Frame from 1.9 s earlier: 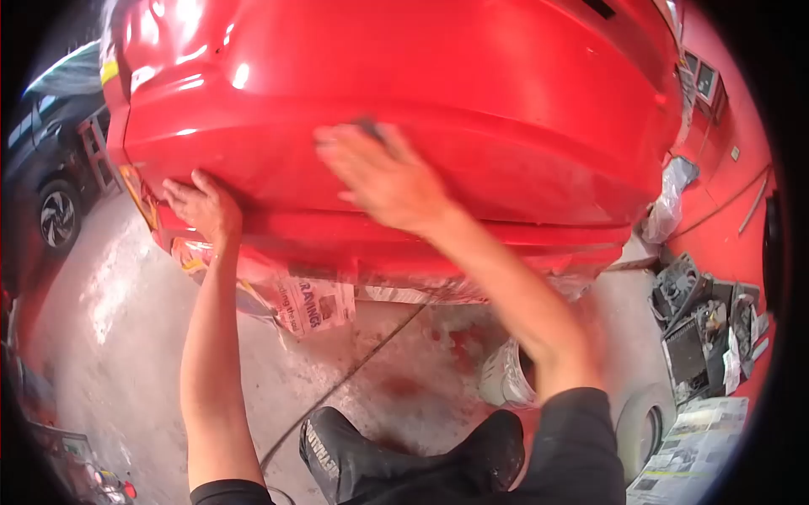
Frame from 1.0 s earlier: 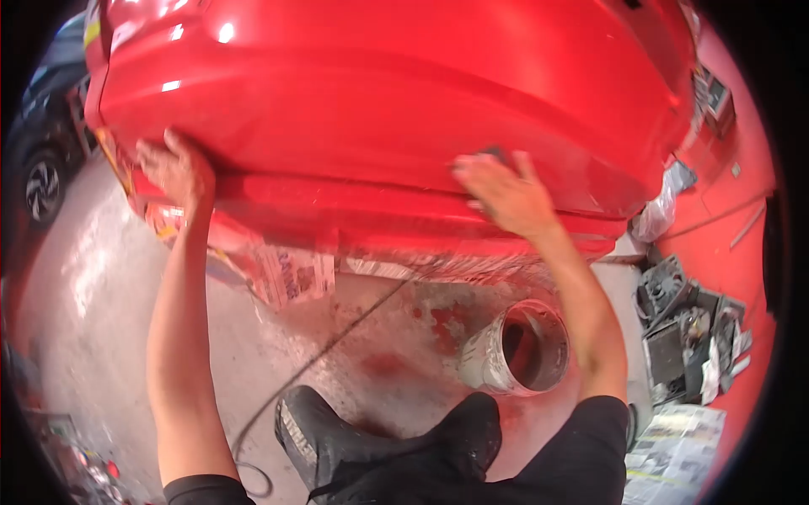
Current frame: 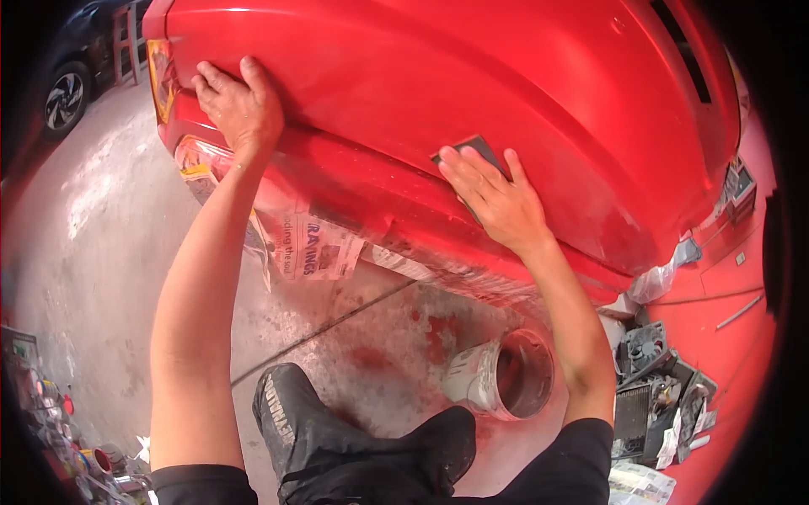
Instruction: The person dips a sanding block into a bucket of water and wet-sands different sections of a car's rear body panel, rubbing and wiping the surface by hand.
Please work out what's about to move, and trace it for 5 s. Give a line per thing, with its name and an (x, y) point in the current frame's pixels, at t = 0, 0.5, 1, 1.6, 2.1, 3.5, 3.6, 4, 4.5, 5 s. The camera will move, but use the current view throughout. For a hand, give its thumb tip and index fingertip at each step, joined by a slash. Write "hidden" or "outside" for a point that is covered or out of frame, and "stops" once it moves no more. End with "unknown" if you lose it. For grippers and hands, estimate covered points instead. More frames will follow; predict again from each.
dark gray sanding block: (468, 162) (517, 159) (599, 210) hidden hidden hidden hidden (463, 385) (453, 395) (443, 405)
paint-stained white bucket: (506, 375) (506, 375) (506, 375) (523, 376) (514, 370) (413, 375) stops
right hand: (458, 186)/(432, 157) (478, 183)/(481, 140) (565, 214)/(593, 191) (501, 354)/(490, 359) (478, 361)/(473, 367) (467, 387)/(467, 382) (464, 388)/(464, 384) (469, 384)/(474, 375) (463, 382)/(461, 374) (457, 382)/(455, 377)

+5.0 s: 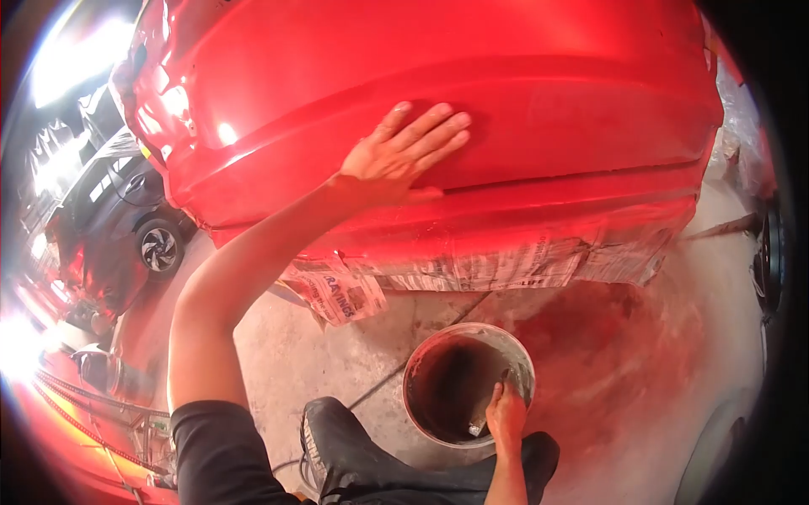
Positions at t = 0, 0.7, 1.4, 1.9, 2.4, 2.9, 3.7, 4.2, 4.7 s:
dark gray sanding block: (487, 414) (430, 410) hidden hidden hidden (471, 380) (445, 333) (300, 194) (290, 199)
left hand: (437, 195)/(465, 131) (261, 221)/(247, 186) (428, 170)/(444, 107) (256, 216)/(244, 177) (193, 227)/(180, 222) (196, 214)/(190, 221) stops
right hand: (498, 386)/(503, 381) (430, 398)/(436, 406) (450, 400)/(454, 407) (444, 402)/(451, 411) (436, 397)/(445, 403) (471, 382)/(477, 376) (441, 334)/(450, 309) (317, 209)/(289, 206) (305, 213)/(281, 211)

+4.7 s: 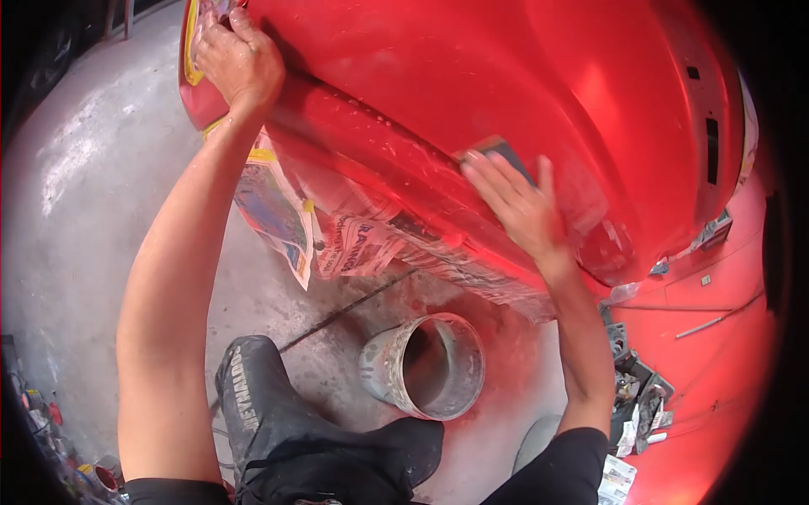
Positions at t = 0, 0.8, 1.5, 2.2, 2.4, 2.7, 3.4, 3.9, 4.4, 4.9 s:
dark gray sanding block: (498, 167) (404, 93) (487, 161) (374, 71) (491, 155) (389, 74) (474, 152) (458, 132) (476, 141) (482, 149)
right hand: (495, 193)/(471, 162) (412, 135)/(373, 98) (485, 181)/(459, 149) (393, 116)/(357, 77) (487, 183)/(465, 150) (388, 117)/(357, 76) (456, 187)/(449, 146) (438, 174)/(432, 128) (477, 169)/(447, 136) (480, 181)/(453, 150)

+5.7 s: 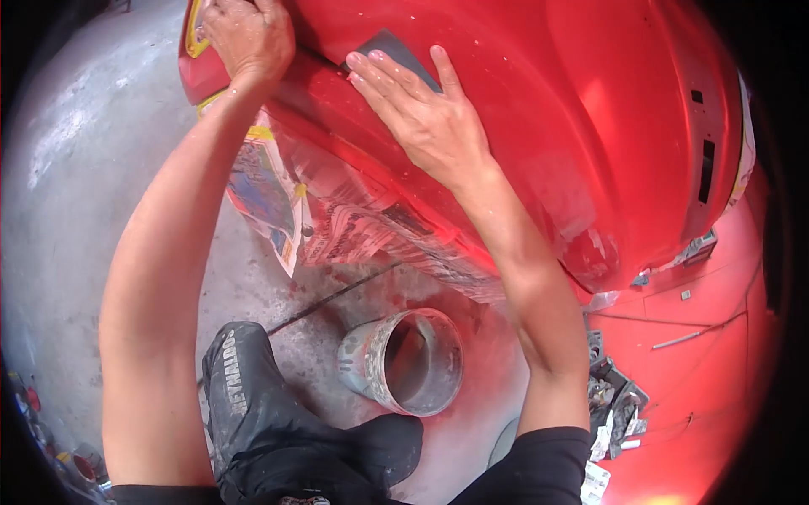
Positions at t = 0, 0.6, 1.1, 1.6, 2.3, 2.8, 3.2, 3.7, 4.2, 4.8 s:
dark gray sanding block: (391, 68) (461, 123) (440, 91) (415, 77) (523, 192) (529, 192) (445, 100) (419, 52) (421, 38) (460, 73)
right hand: (400, 113)/(363, 79) (461, 160)/(432, 124) (433, 134)/(409, 92) (408, 124)/(387, 74) (515, 207)/(501, 178) (511, 206)/(498, 175) (435, 143)/(424, 97) (400, 104)/(400, 52) (393, 96)/(409, 40) (427, 125)/(448, 69)

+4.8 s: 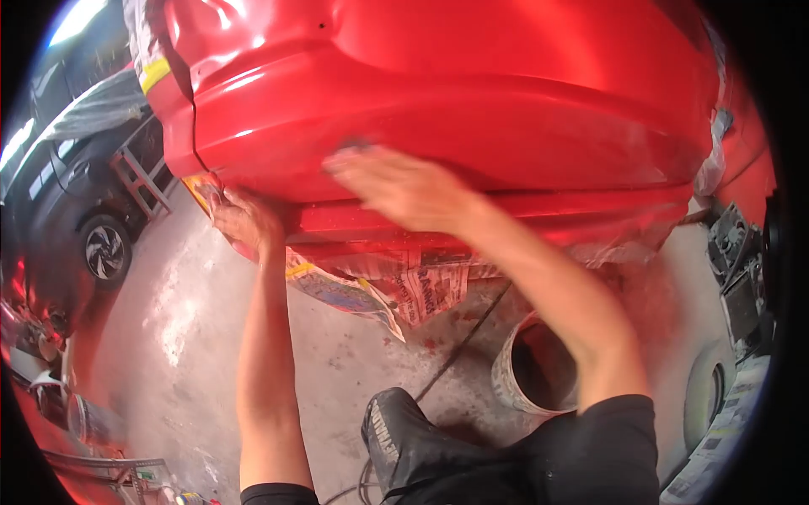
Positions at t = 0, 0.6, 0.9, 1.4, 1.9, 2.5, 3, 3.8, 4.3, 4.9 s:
dark gray sanding block: (354, 158) (428, 152) (288, 162) (277, 162) (283, 159) (293, 145) (304, 152) (470, 111) (415, 106) (587, 234)
right hand: (372, 203)/(340, 169) (433, 195)/(409, 162) (299, 205)/(273, 175) (286, 209)/(258, 173) (290, 207)/(267, 170) (311, 193)/(281, 161) (328, 188)/(294, 165) (436, 153)/(440, 107) (391, 160)/(383, 111) (571, 256)/(580, 222)

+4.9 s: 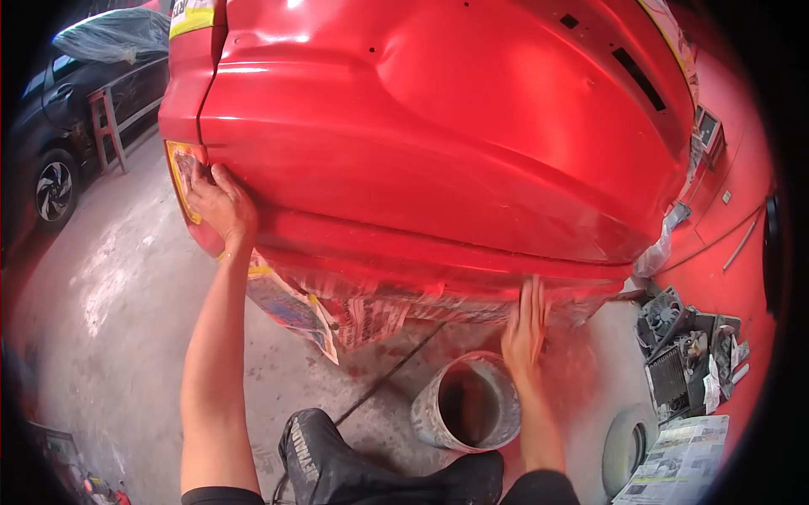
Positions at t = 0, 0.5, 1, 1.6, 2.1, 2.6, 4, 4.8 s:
dark gray sanding block: (532, 293) (515, 312) (499, 330) (437, 194) (453, 209) (446, 215) (421, 170) (377, 150)
right hand: (515, 310)/(528, 282) (454, 415)/(463, 405) (499, 337)/(496, 321) (411, 223)/(412, 180) (425, 232)/(420, 194) (430, 231)/(412, 204) (405, 205)/(403, 155) (342, 189)/(350, 139)

